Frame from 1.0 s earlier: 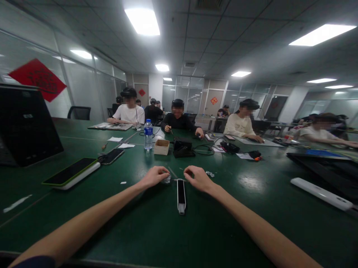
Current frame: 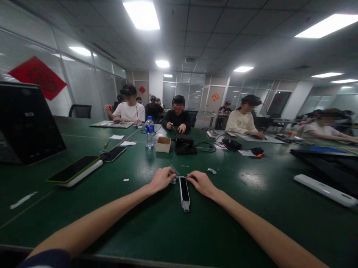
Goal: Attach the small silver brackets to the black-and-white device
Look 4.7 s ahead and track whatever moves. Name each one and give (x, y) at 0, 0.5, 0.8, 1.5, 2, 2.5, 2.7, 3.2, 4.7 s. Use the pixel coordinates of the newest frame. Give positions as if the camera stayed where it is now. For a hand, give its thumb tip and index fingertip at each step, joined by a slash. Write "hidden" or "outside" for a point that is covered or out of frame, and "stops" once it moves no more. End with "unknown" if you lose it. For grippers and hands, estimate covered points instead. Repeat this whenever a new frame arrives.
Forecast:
small silver bracket: (212, 170) (212, 170) (210, 172) (199, 179) (193, 185) stops
right hand: (188, 179)/(187, 180) (193, 174)/(192, 175) (210, 172)/(208, 171) (199, 184)/(197, 184) (192, 183)/(188, 181) (191, 183)/(187, 180) (190, 183)/(187, 180) (195, 177)/(191, 175) (191, 183)/(188, 181)

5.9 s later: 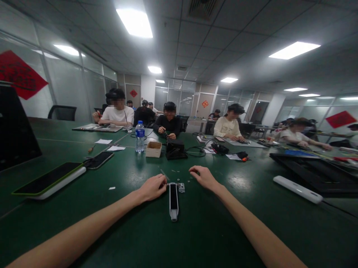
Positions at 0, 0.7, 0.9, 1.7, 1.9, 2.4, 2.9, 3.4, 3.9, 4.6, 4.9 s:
right hand: (190, 175)/(188, 173) (194, 179)/(190, 178) (195, 179)/(190, 177) (193, 178)/(193, 179) (190, 176)/(189, 178) (172, 182)/(171, 182) (173, 182)/(173, 181) (183, 187)/(182, 187) (182, 187)/(181, 187) (181, 187)/(181, 186) (183, 179)/(181, 180)

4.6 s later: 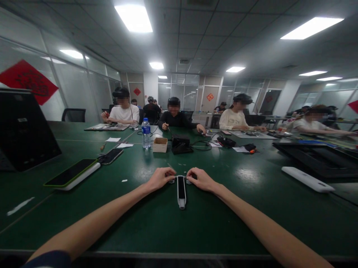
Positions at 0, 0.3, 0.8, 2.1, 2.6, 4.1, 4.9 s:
right hand: (188, 178)/(187, 178) (189, 171)/(187, 172) (188, 172)/(186, 173) (188, 176)/(186, 179) (187, 179)/(186, 179) (195, 173)/(193, 171) (192, 173)/(192, 175)

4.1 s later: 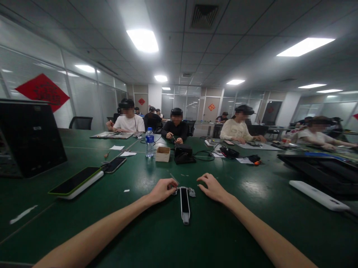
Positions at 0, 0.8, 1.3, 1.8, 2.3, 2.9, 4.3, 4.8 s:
left hand: (175, 189)/(178, 187) (177, 187)/(178, 184) (182, 194)/(185, 192) (174, 188)/(177, 186) (175, 189)/(176, 187) stops
right hand: (199, 184)/(197, 182) (196, 185)/(196, 186) (184, 192)/(185, 194) (192, 188)/(192, 188) (200, 186)/(195, 184) (204, 187)/(193, 175) (194, 191)/(193, 189) (192, 190)/(192, 190)

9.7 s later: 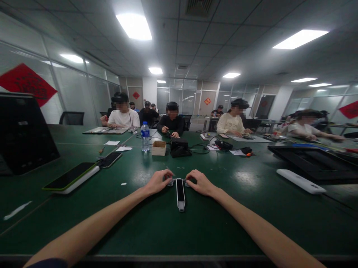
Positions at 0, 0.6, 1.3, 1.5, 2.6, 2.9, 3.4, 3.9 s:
black-and-white device: (181, 194) (181, 194) (208, 177) (230, 174) hidden hidden hidden hidden
small silver bracket: (170, 183) (170, 183) (196, 170) (216, 162) (216, 158) stops
right hand: (188, 181)/(187, 181) (187, 176)/(187, 177) (204, 173)/(207, 167) (220, 164)/(223, 161) (219, 160)/(217, 155) stops

